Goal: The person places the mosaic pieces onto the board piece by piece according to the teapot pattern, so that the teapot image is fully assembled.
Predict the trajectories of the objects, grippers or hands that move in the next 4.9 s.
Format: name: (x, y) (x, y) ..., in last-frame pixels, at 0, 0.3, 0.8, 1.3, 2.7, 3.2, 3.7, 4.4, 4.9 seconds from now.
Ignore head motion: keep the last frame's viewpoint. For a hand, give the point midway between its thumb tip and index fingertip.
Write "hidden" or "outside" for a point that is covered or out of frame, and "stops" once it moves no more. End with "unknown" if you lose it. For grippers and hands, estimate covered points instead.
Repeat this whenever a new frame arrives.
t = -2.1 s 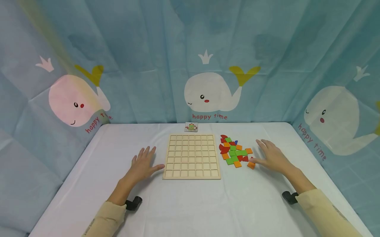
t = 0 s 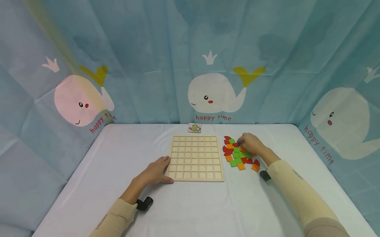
blue semicircle mosaic piece: (239, 144) (239, 144) (239, 139) (226, 136) (193, 139) stops
right hand: (237, 145) (237, 145) (236, 141) (223, 137) (189, 139) (190, 139) (204, 137) (228, 143) (236, 144)

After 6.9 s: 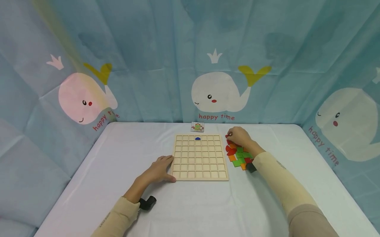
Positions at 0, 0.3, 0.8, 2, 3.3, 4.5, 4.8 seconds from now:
red quarter-circle mosaic piece: (228, 136) (225, 134) (219, 133) (194, 138) (192, 143) stops
right hand: (225, 137) (221, 136) (215, 135) (190, 140) (188, 144) (225, 142) (233, 144)

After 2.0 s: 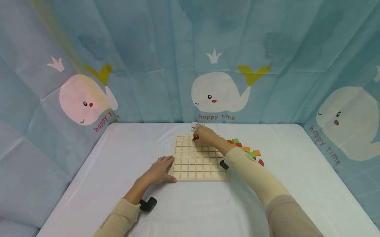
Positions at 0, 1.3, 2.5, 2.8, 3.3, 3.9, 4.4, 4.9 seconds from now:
right hand: (191, 141) (188, 144) (225, 142) (233, 144) (242, 149) stops

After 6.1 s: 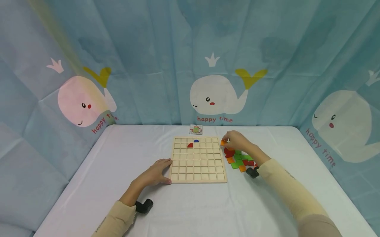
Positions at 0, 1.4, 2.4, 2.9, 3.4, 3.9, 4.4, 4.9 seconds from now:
orange square mosaic piece: (224, 143) (197, 145) stops
right hand: (220, 145) (192, 146) (192, 146) (192, 146) (192, 145) (207, 138) (220, 143) (223, 146)

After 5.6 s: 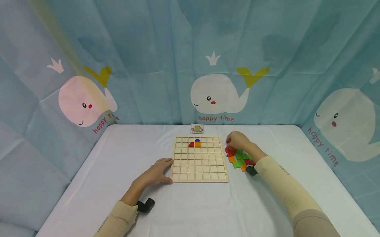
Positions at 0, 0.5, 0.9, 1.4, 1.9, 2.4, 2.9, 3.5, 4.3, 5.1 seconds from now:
red quarter-circle mosaic piece: (229, 144) (228, 143) (228, 142) (228, 140) (227, 138) (221, 139) (213, 139) (205, 141) (203, 142) (204, 145)
right hand: (224, 145) (224, 145) (223, 144) (223, 142) (221, 141) (216, 142) (207, 143) (199, 145) (198, 146) (218, 138)

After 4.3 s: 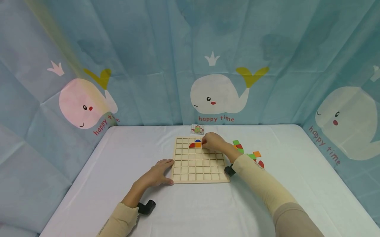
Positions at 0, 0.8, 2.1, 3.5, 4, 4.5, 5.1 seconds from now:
green square mosaic piece: (236, 142) hidden (239, 141) (236, 141) (226, 141) (213, 143) (197, 147)
right hand: (198, 147) (218, 139) (235, 142) (233, 143) (222, 142) (208, 145) (193, 149)

